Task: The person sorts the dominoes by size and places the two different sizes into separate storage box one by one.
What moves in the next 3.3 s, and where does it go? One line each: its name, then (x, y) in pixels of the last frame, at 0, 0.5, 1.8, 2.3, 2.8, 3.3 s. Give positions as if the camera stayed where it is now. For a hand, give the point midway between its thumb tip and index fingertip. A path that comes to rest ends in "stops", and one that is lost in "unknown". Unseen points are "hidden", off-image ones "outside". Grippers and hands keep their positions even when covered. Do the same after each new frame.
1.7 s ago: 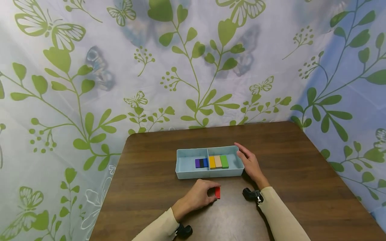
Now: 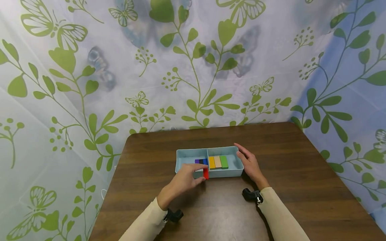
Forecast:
red domino: (206, 173) (195, 162) (192, 160) (192, 163) stops
left hand: (210, 174) (199, 163) (196, 161) (197, 163) (199, 165) (199, 160)

